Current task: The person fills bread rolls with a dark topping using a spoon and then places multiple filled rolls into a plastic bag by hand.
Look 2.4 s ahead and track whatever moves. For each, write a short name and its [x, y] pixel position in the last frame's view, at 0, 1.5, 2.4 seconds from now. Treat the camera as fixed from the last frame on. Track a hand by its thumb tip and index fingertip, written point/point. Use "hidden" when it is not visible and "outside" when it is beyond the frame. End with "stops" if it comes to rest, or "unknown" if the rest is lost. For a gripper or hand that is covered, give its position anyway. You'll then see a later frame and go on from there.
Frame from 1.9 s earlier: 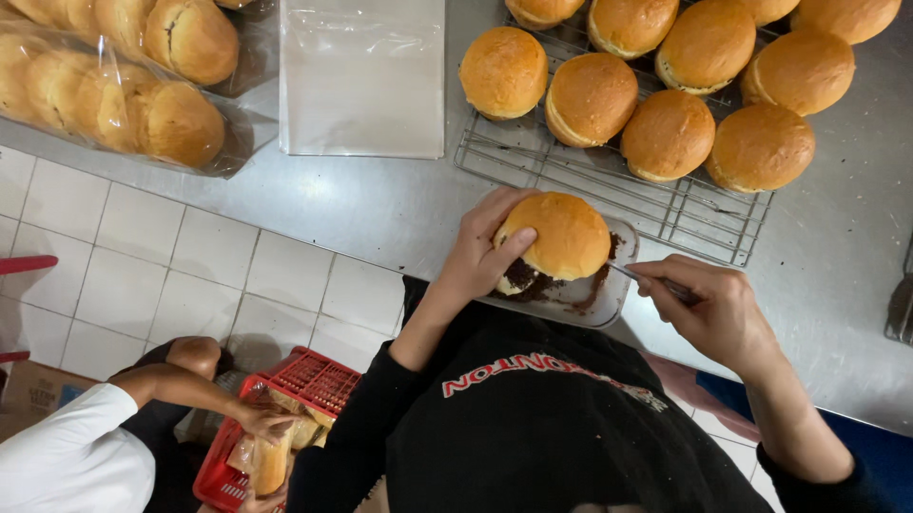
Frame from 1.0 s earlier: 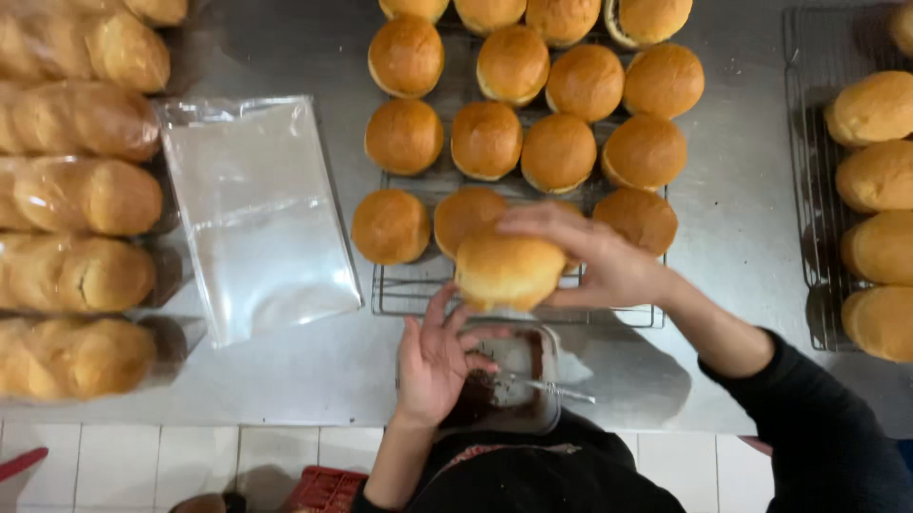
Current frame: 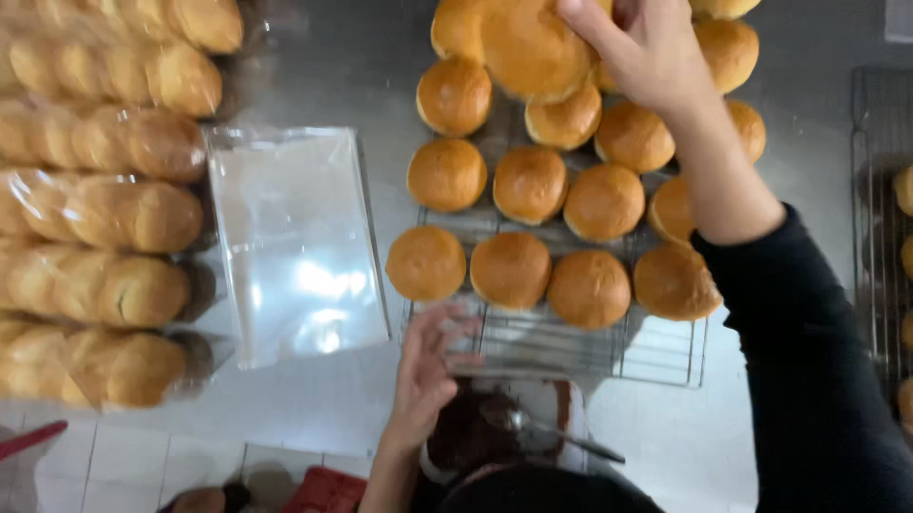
golden split bread roll: [535, 46] [401, 393] [469, 389]
metal spoon: [559, 435] [507, 446] [528, 483]
left hand: [452, 389]/[434, 314] [367, 430]/[365, 353] [410, 400]/[447, 345]
right hand: [588, 66]/[582, 70] [531, 469]/[518, 457] [568, 512]/[547, 491]

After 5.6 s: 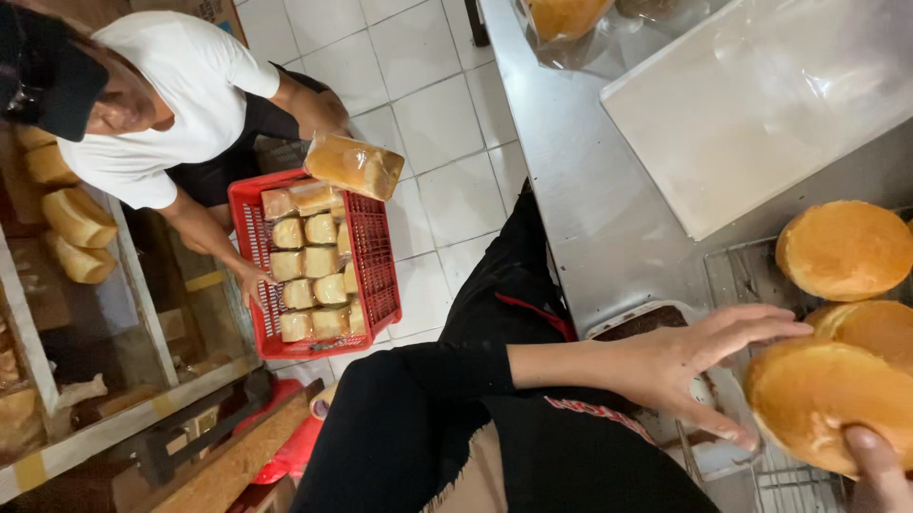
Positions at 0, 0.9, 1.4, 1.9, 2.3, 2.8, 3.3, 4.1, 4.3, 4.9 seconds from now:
golden split bread roll: [830, 405] [758, 394] [724, 326] [732, 326] [738, 341] [708, 288] [740, 334] [709, 388] [711, 396] outside
metal spoon: [688, 453] [688, 453] [688, 453] [698, 399] [635, 385] [681, 428] [766, 417] [695, 474] [673, 436] [673, 436]
left hand: [740, 447]/[804, 340] [715, 442]/[770, 345] [702, 342]/[732, 285] [702, 330]/[733, 280] [709, 346]/[734, 293] [675, 290]/[710, 249] [704, 314]/[745, 286] [711, 409]/[745, 366] [717, 410]/[754, 374] [661, 347]/[679, 294]
right hand: [850, 438]/[899, 388] [789, 474]/[828, 424] [699, 485]/[728, 475] [690, 414]/[692, 408] [640, 416]/[640, 404] [692, 472]/[686, 451] [784, 505]/[791, 474] [709, 512]/[722, 490] [702, 474]/[793, 456] outside

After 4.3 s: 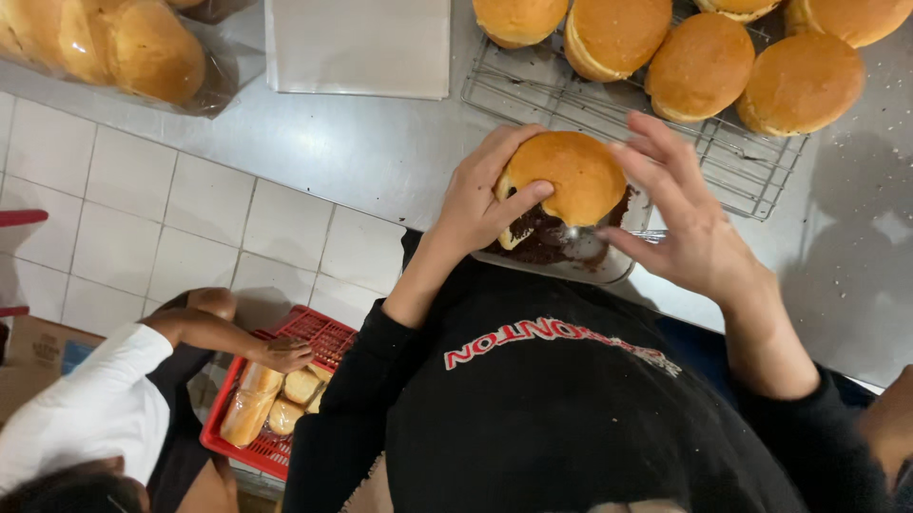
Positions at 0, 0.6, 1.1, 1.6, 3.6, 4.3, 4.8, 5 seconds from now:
golden split bread roll: [562, 182] outside outside stops
metal spoon: [611, 237] [611, 237] [611, 237] [619, 198] hidden hidden hidden hidden
plastic tub of chocolate sprinkles: [565, 235] [565, 235] [536, 229] [583, 178] hidden hidden hidden hidden
clear plastic bag: [359, 46] [359, 46] [359, 46] [359, 46] [359, 46] [297, 130] outside [372, 65]
left hand: [550, 190]/[545, 139] [496, 194]/[467, 148] [463, 235]/[457, 208] [507, 99]/[509, 100] unknown
right hand: [601, 239]/[611, 159] outside outside [715, 198]/[681, 159] [445, 62]/[425, 61] [335, 76]/[271, 48] outside outside

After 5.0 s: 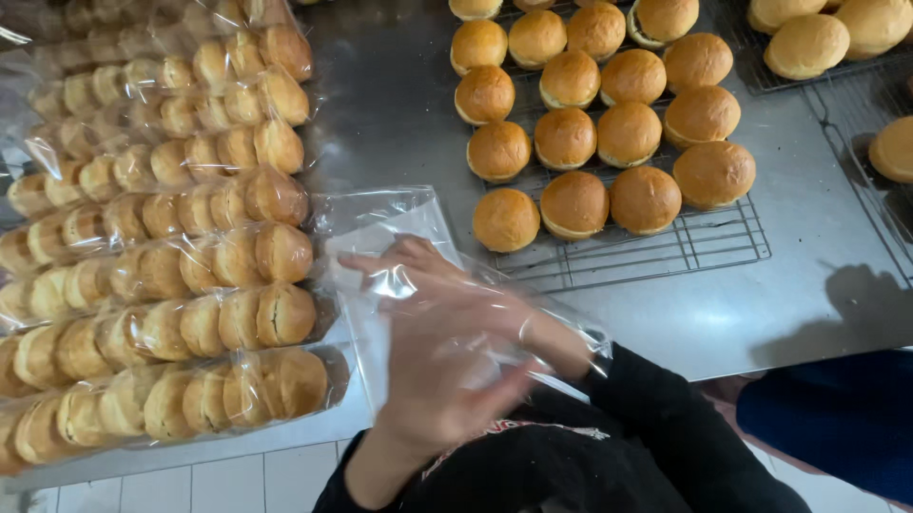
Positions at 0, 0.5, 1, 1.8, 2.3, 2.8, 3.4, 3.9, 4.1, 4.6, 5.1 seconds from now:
golden split bread roll: [573, 205] [573, 205] [574, 215] [474, 214] [472, 90] [478, 185] [428, 172] [387, 193] [324, 209] [327, 199] [375, 182]
golden split bread roll: [645, 200] [645, 200] [645, 200] [645, 200] [645, 200] [645, 200] [645, 200] [645, 200] [645, 200] [650, 208] [533, 242]
clear plastic bag: [464, 321] [272, 307] [270, 267] [546, 192] [592, 148] [602, 193] [502, 195] [418, 236] [340, 241] [345, 258] [452, 202]
left hand: [544, 363]/[507, 326] [97, 367]/[154, 326] [79, 353]/[141, 320] [277, 190]/[279, 119] [476, 185]/[440, 107] [401, 171]/[407, 124] [366, 203]/[417, 157] [345, 216]/[381, 184] [307, 219]/[293, 214] [319, 214]/[324, 204] [335, 205]/[347, 183]
right hand: [386, 310]/[348, 270] [557, 306]/[549, 293] [593, 263]/[587, 214] [494, 267]/[479, 157] [424, 220]/[495, 47] [478, 286]/[475, 165] [417, 253]/[407, 165] [431, 297]/[420, 232] [580, 265]/[582, 220] [630, 244]/[655, 204] [530, 271]/[546, 202]

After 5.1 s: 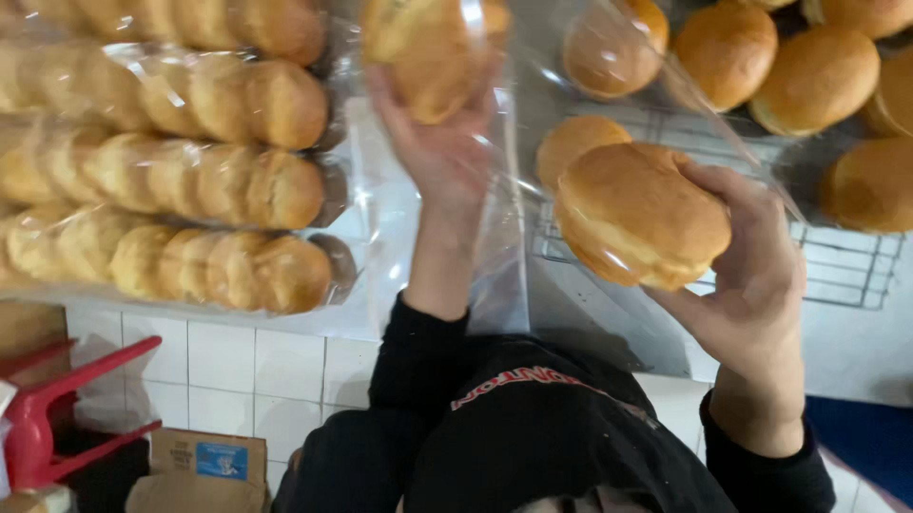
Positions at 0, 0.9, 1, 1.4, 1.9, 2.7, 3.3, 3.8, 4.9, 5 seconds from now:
golden split bread roll: [434, 50] [433, 58] [420, 65] [339, 64] [327, 54] [362, 32] [381, 74] [376, 97] [371, 34] [393, 23]
golden split bread roll: [641, 214] [464, 146] [451, 150] [398, 115] [382, 108] [460, 102] [489, 181] [486, 201] [437, 115] [448, 107]
golden split bread roll: [615, 46] [615, 46] [615, 46] [615, 46] [622, 8] [560, 269] [576, 300] [531, 336] [479, 226] [486, 211]
clear plastic bag: [521, 93] [485, 188] [477, 190] [418, 125] [408, 124] [498, 121] [527, 226] [504, 253] [464, 169] [485, 169]
left hand: [371, 84]/[392, 43] [378, 121]/[445, 73] [368, 133]/[428, 77] [284, 119]/[334, 79] [312, 86]/[350, 52] [333, 122]/[382, 49] [332, 178]/[400, 82] [315, 200]/[380, 99] [351, 161]/[424, 102] [366, 167]/[438, 117]
right hand: [637, 271]/[706, 182] [520, 172]/[439, 127] [500, 179]/[459, 122] [635, 127]/[619, 103] [627, 69]/outside [591, 325]/[603, 237] [575, 353]/[631, 206] [547, 410]/[583, 259] [503, 286]/[505, 228] [498, 267]/[514, 199]

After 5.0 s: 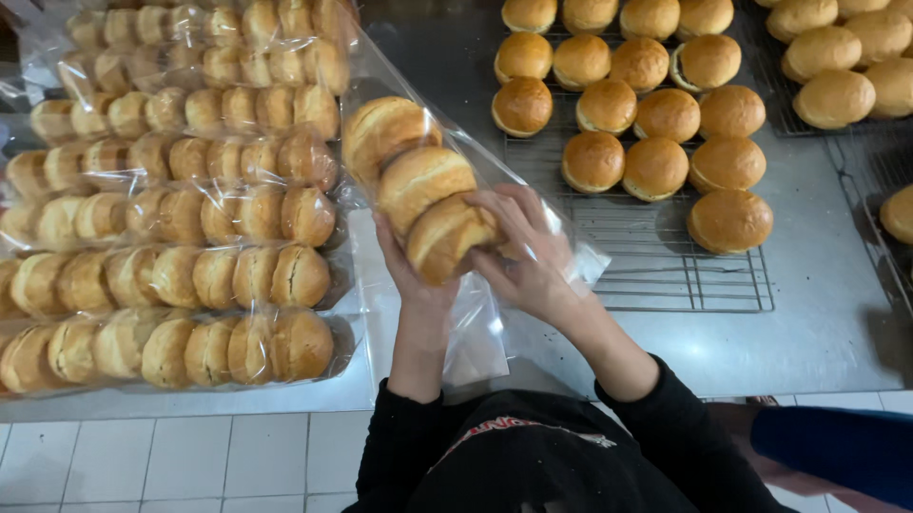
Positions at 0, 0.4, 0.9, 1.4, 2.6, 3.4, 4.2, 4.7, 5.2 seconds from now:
golden split bread roll: [389, 140] [384, 159] [381, 153] [387, 167] [466, 201] hidden outside stops
golden split bread roll: [424, 187] [398, 191] [396, 182] [415, 186] [481, 236] hidden outside stops
golden split bread roll: [454, 237] [419, 227] [418, 215] [444, 212] [492, 274] hidden outside stops
golden split bread roll: [730, 221] [730, 221] [740, 213] [508, 254] [523, 337] hidden outside stops
clear plastic bag: [449, 207] [417, 223] [418, 212] [441, 204] [505, 277] outside outside stops
clear plastic bag: [435, 299] [435, 299] [435, 299] [435, 299] [435, 299] [435, 299] [435, 299] [496, 379] [369, 280]
left hand: [374, 220]/[418, 192] [400, 210]/[444, 195] [398, 198]/[441, 180] [381, 214]/[424, 186] [441, 250]/[505, 247] unknown
right hand: [465, 263]/[466, 205] [595, 262]/[609, 223] [736, 234]/[772, 203] [514, 291]/[506, 216] [497, 213]/[488, 220] outside [503, 303]/[465, 327] [564, 320]/[542, 288] [507, 367]/[486, 330]

